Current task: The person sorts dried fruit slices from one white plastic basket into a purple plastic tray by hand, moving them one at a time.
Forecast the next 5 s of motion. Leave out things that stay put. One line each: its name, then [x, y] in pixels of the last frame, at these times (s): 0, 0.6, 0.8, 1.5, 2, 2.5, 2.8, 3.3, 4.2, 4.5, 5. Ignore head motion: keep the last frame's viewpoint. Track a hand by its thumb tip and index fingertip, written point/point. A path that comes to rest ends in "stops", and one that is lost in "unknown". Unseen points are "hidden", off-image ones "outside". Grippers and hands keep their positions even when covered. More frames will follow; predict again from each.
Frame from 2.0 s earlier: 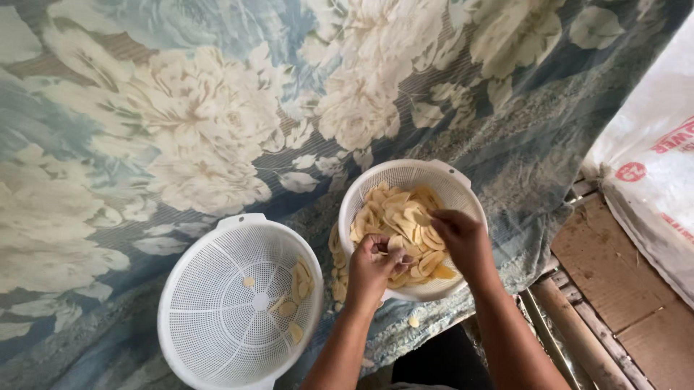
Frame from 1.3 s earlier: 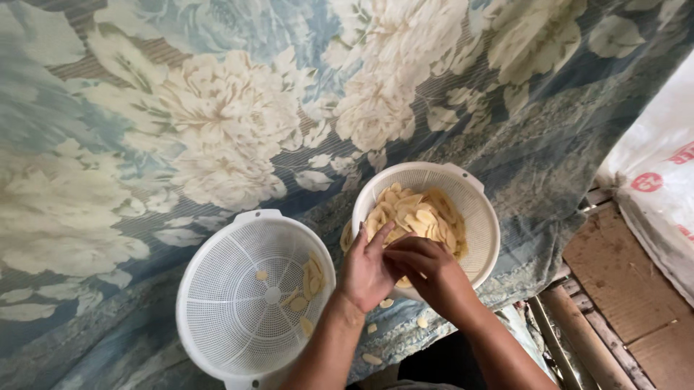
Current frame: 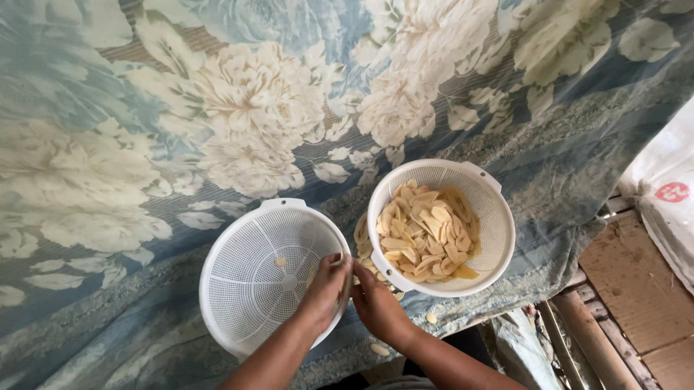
small bunch of fruit slices: hidden [302, 268] [248, 261] [253, 271] [269, 273] [287, 275] [289, 273] [290, 265] [267, 253] [272, 250] [340, 255]
left hand: [345, 259]/[347, 259] [309, 269]/[318, 259] [241, 263]/[248, 246] [245, 270]/[250, 256] [255, 271]/[264, 258] [290, 271]/[291, 259] [287, 271]/[290, 260] [285, 271]/[289, 250] [260, 258]/[265, 236] [265, 255]/[270, 233] [333, 254]/[339, 238]
right hand: [353, 290]/[351, 262] [367, 287]/[357, 253] [326, 285]/[308, 279] [310, 350]/[317, 341] [315, 319]/[311, 314] [307, 261]/[303, 258] [312, 250]/[307, 246] [360, 228]/[352, 221] [293, 269]/[293, 265] [315, 308]/[314, 305] [407, 224]/[404, 216]

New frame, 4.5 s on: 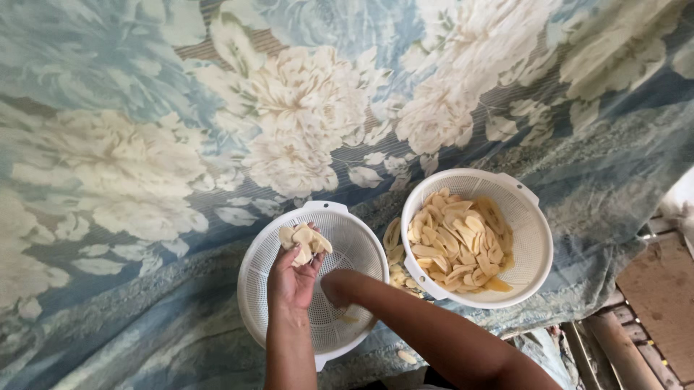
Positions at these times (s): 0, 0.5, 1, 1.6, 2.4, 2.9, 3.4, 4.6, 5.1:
small bunch of fruit slices: [305, 242] [371, 251] [400, 258] [400, 244] [398, 246] [397, 241] [401, 248] [395, 236] [412, 259]
left hand: [298, 246]/[303, 225] [365, 250]/[370, 235] [398, 247]/[407, 243] [402, 246]/[403, 230] [395, 247]/[401, 230] [384, 237]/[409, 238] [387, 242]/[406, 241] [367, 226]/[386, 207] [403, 245]/[415, 237]
right hand: [338, 303]/[337, 300] [440, 226]/[437, 217] [416, 258]/[420, 245] [424, 259]/[420, 246] [420, 260]/[418, 241] [402, 264]/[402, 238] [400, 271]/[402, 251] [449, 229]/[450, 216] [426, 244]/[428, 237]

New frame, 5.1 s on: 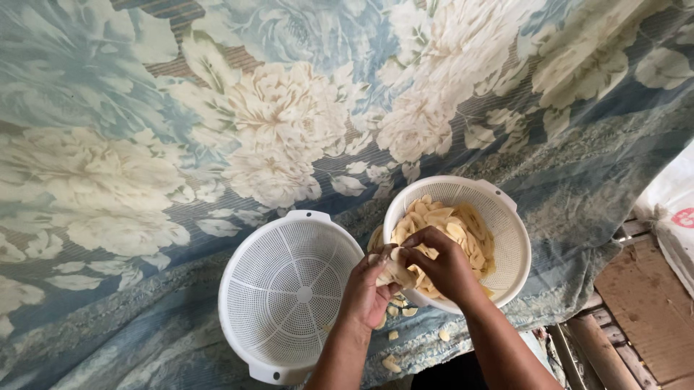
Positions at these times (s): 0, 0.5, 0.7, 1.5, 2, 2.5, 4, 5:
small bunch of fruit slices: [393, 269] [396, 265] [395, 267] [393, 271] [384, 268] [379, 271] [381, 284] hidden
left hand: [383, 255]/[394, 247] [393, 255]/[399, 246] [395, 256]/[397, 248] [405, 274]/[405, 245] [393, 264]/[387, 237] [374, 253]/[381, 234] [382, 283]/[389, 272] [406, 252]/[399, 234]
right hand: [405, 253]/[407, 246] [426, 238]/[421, 236] [414, 249]/[416, 226] [415, 251]/[409, 234] [418, 266]/[416, 251] [445, 243]/[442, 233] [462, 228]/[462, 222] [572, 270]/[578, 259]

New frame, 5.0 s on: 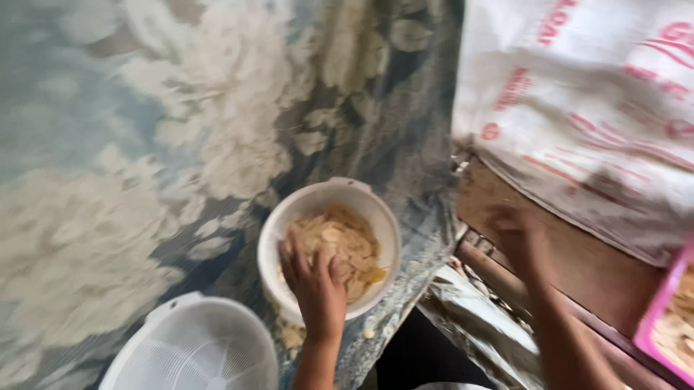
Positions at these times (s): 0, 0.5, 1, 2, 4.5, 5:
purple plastic tray: [672, 316] [626, 284] [579, 256] [484, 182] [252, 341] [252, 341]
handful of long fruit slices: hidden hidden hidden hidden [232, 294] [249, 298]
left hand: [339, 260]/[326, 245] [433, 258]/[429, 221] [472, 262]/[457, 233] [412, 224]/[417, 212] [240, 307]/[235, 297] [256, 299]/[254, 289]
right hand: [493, 229]/[495, 217] [574, 264]/[597, 253] [520, 278]/[521, 263] [526, 298]/[535, 276] [331, 250]/[329, 227] [261, 297]/[249, 280]

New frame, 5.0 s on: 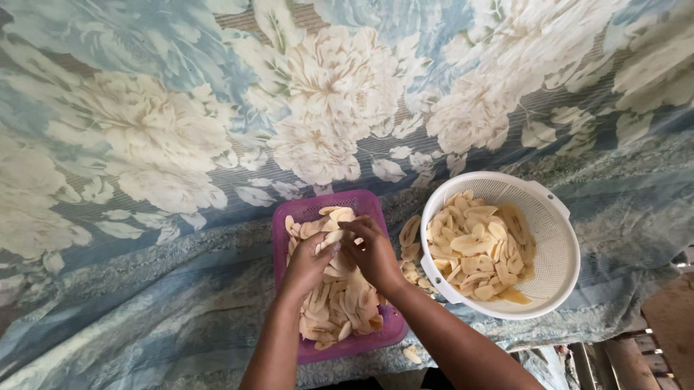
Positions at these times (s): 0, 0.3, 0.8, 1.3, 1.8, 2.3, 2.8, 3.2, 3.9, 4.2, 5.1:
handful of long fruit slices: [331, 239] [339, 240] [374, 244] [394, 258] [394, 257] [391, 255] [390, 247] [409, 267] [398, 259] [391, 254] [364, 242]
left hand: [338, 243]/[337, 234] [346, 235]/[341, 224] [367, 238]/[372, 223] [386, 246]/[392, 234] [390, 251]/[397, 241] [377, 245]/[393, 238] [387, 256]/[394, 231] [398, 244]/[413, 235] [389, 239]/[406, 242] [381, 235]/[394, 234] [345, 227]/[359, 219]
right hand: [345, 243]/[341, 224] [355, 239]/[352, 221] [439, 212]/[437, 203] [410, 233]/[407, 222] [415, 227]/[410, 221] [408, 237]/[405, 225] [497, 210]/[492, 198] [422, 229]/[416, 224] [425, 235]/[417, 234] [479, 214]/[480, 202] [402, 252]/[397, 233]

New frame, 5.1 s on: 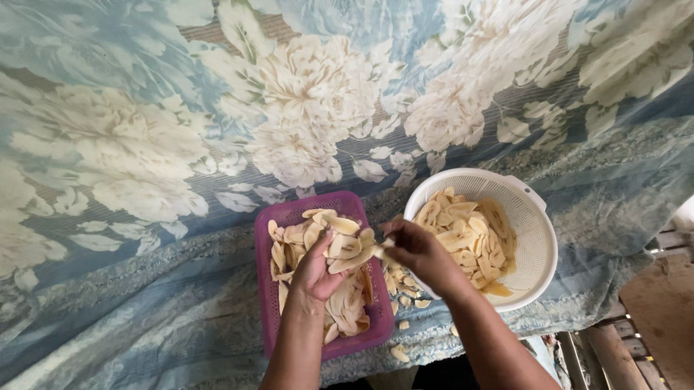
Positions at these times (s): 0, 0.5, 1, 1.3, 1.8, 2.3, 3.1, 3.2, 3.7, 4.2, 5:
handful of long fruit slices: [349, 245] [364, 250] [378, 260] [374, 260] [385, 284] [382, 271] [386, 276] [387, 274] [381, 277] [385, 274] [381, 266]
left hand: [330, 231]/[343, 222] [355, 236]/[371, 228] [370, 247]/[382, 239] [362, 271]/[374, 233] [379, 284]/[394, 266] [368, 270]/[384, 244] [366, 251]/[390, 246] [364, 249]/[391, 243] [359, 252]/[383, 247] [357, 245]/[382, 231] [367, 239]/[383, 227]
right hand: [387, 252]/[381, 233] [459, 217]/[455, 201] [429, 223]/[431, 210] [445, 225]/[452, 207] [392, 278]/[383, 262] [428, 244]/[434, 229] [456, 230]/[459, 214] [426, 249]/[429, 230] [383, 263]/[383, 253] [464, 221]/[464, 215] [399, 279]/[392, 262]

